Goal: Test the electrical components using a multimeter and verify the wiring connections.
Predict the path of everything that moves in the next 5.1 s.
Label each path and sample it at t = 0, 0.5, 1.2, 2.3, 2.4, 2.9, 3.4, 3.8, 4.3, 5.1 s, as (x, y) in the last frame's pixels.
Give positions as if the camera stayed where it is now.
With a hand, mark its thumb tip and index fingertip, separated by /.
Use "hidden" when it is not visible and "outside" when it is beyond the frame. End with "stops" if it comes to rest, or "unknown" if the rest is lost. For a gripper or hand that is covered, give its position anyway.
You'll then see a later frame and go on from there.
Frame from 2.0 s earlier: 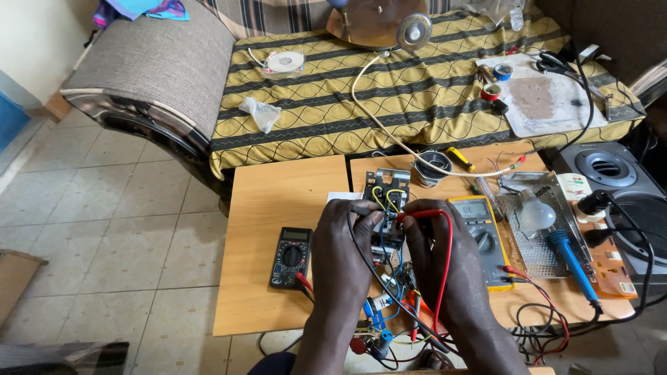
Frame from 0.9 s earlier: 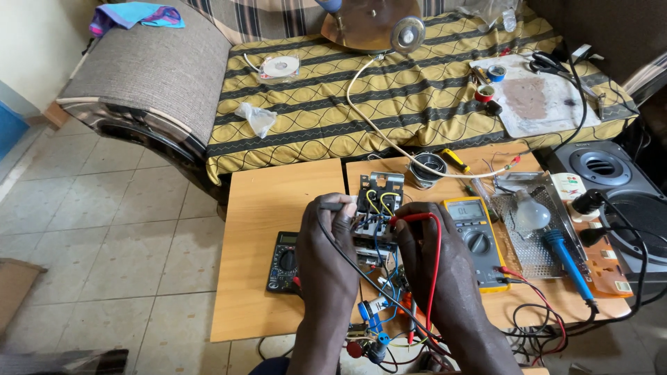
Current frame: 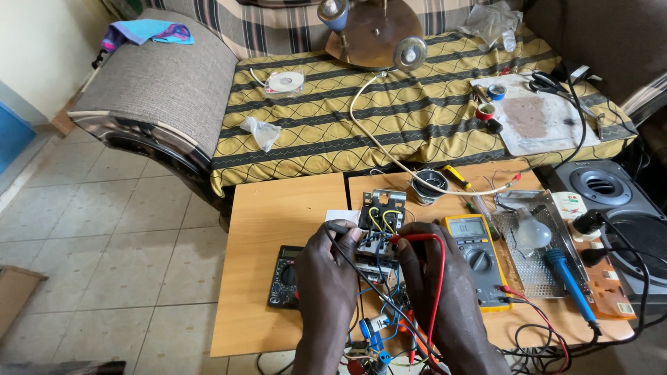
red multimeter probe: (413, 237) (411, 239) (409, 240) (418, 237) (435, 232) (447, 238) (433, 241) (459, 229) (459, 218) (457, 235)
black multimeter probe: (340, 229) (341, 231) (344, 232) (342, 230) (341, 229) (327, 226) (334, 231) (298, 268) (338, 245) (359, 267)
left hand: (354, 229)/(356, 232) (358, 232)/(357, 232) (357, 232)/(358, 233) (355, 230)/(357, 232) (353, 231)/(356, 234) (337, 223)/(341, 213) (354, 244)/(349, 221) (309, 228)/(334, 247) (365, 240)/(358, 235) (378, 271)/(379, 283)
right hand: (403, 242)/(399, 239) (401, 244)/(400, 240) (401, 246)/(399, 242) (409, 242)/(402, 238) (426, 232)/(414, 234) (434, 236)/(429, 226) (422, 245)/(412, 243) (446, 217)/(439, 216) (453, 218)/(444, 211) (469, 217)/(435, 232)

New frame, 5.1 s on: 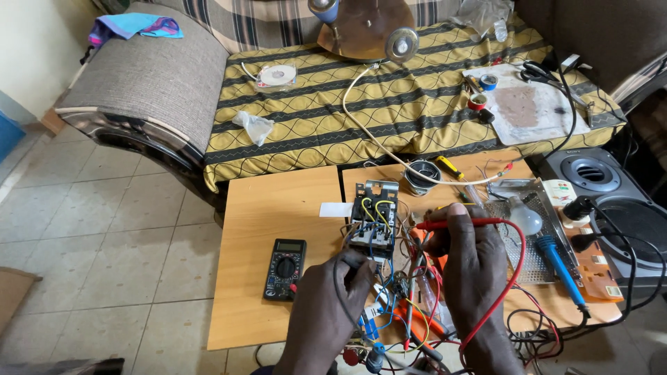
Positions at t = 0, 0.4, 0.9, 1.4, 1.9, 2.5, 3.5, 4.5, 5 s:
red multimeter probe: (448, 224) (455, 226) (411, 239) (401, 246) (401, 245) (399, 244) (424, 229) (420, 210) (418, 211)
black multimeter probe: (352, 258) (348, 254) (344, 247) (349, 245) (348, 245) (346, 244) (347, 243) (331, 188) (350, 184)
left hand: (371, 262)/(373, 274) (352, 258)/(352, 278) (343, 264)/(333, 236) (357, 253)/(344, 244) (358, 253)/(344, 242) (352, 255)/(346, 248) (350, 250)/(350, 259) (350, 183)/(353, 187) (363, 183)/(365, 189)
right hand: (460, 206)/(427, 222) (435, 217)/(443, 253) (407, 251)/(391, 237) (397, 249)/(394, 274) (397, 253)/(406, 275) (395, 262)/(396, 269) (415, 231)/(405, 237) (426, 212)/(412, 213) (419, 211)/(407, 214)

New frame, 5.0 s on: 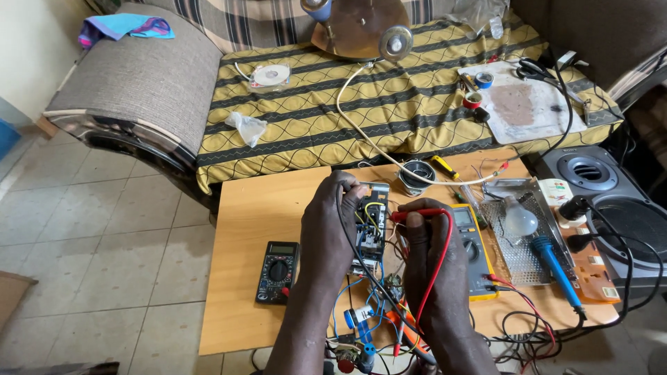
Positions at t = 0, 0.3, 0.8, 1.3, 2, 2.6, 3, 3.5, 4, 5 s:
red multimeter probe: (413, 214) (397, 219) (387, 223) (382, 224) (384, 222) (413, 215) stops
black multimeter probe: (344, 186) (349, 188) (352, 195) (352, 194) (349, 194) (348, 192) (347, 192) (345, 189) (340, 206) (370, 223)
left hand: (357, 186)/(360, 192) (364, 189)/(364, 200) (369, 192)/(377, 201) (367, 193)/(374, 208) (363, 192)/(371, 206) (364, 192)/(372, 202) (364, 192)/(372, 206) (361, 187)/(370, 199) (366, 212)/(362, 216) (395, 237)/(386, 232)
right hand: (414, 214)/(402, 216) (393, 222)/(383, 227) (383, 229)/(374, 217) (381, 241)/(371, 217) (379, 230)/(377, 230) (415, 216)/(414, 221) (423, 217)/(422, 227) (414, 215)/(405, 213) (414, 218)/(399, 219) (414, 217)/(405, 216)

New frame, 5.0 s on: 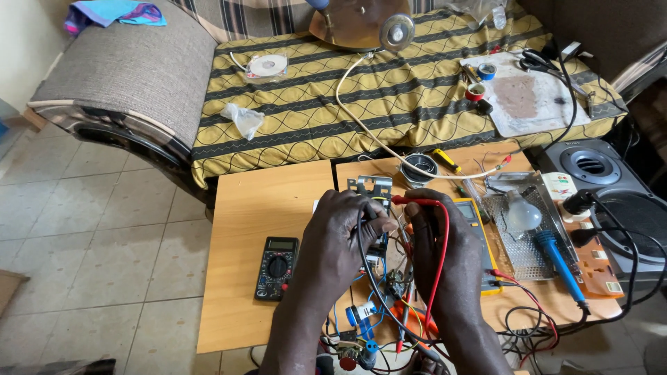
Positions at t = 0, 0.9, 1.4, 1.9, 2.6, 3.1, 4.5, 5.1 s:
red multimeter probe: (415, 201) (419, 194) (419, 194) (420, 194) (420, 192) (420, 192) (421, 191) (428, 193)
black multimeter probe: (368, 211) (369, 259) (375, 261) stops
left hand: (393, 225)/(383, 221) (359, 269)/(381, 249) (365, 277)/(375, 256) (370, 280)/(375, 254) (373, 283)/(376, 260) (375, 277)/(377, 255) stops
right hand: (412, 205)/(403, 204) (416, 199)/(408, 198) (414, 198)/(406, 197) (415, 198)/(407, 196) (415, 196)/(407, 195) (415, 196)/(407, 194) (422, 195)/(413, 193) (433, 195)/(426, 196)

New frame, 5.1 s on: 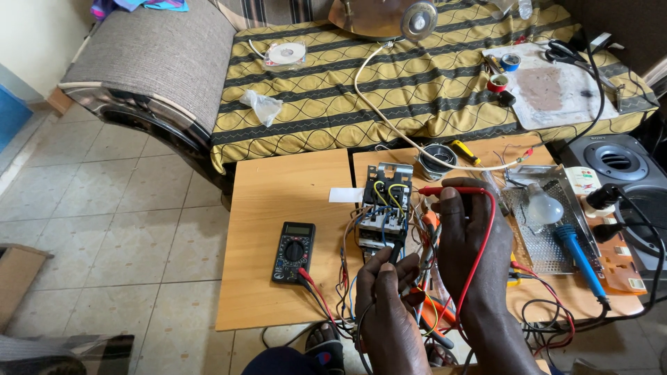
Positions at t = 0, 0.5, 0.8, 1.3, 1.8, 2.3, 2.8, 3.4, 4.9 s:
black multimeter probe: (393, 259) (365, 239) (318, 212) (336, 216) (343, 217) (347, 219) (343, 217) stops
left hand: (387, 271)/(390, 252) (364, 251)/(365, 239) (312, 217)/(320, 210) (332, 213)/(343, 212) (341, 213)/(348, 216) (345, 212)/(353, 218) (341, 213)/(350, 212) (340, 213)/(350, 212) (351, 209)/(359, 206)

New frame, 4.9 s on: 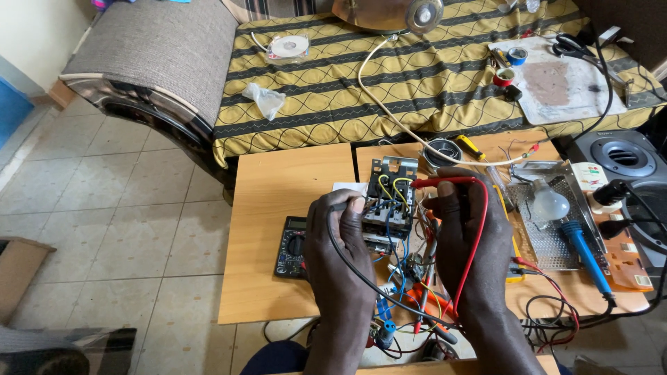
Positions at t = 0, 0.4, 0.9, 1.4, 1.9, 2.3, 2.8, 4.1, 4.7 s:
red multimeter probe: (439, 181) (436, 183) (435, 184) (434, 184) (435, 184) (434, 183) (420, 185) (416, 165) (398, 170)
right hand: (447, 184)/(438, 179) (444, 185)/(433, 182) (441, 187)/(427, 187) (439, 185)/(428, 184) (440, 186)/(426, 186) (438, 185)/(425, 189) (421, 190)/(416, 184) (418, 162)/(411, 166) (400, 174)/(391, 178)

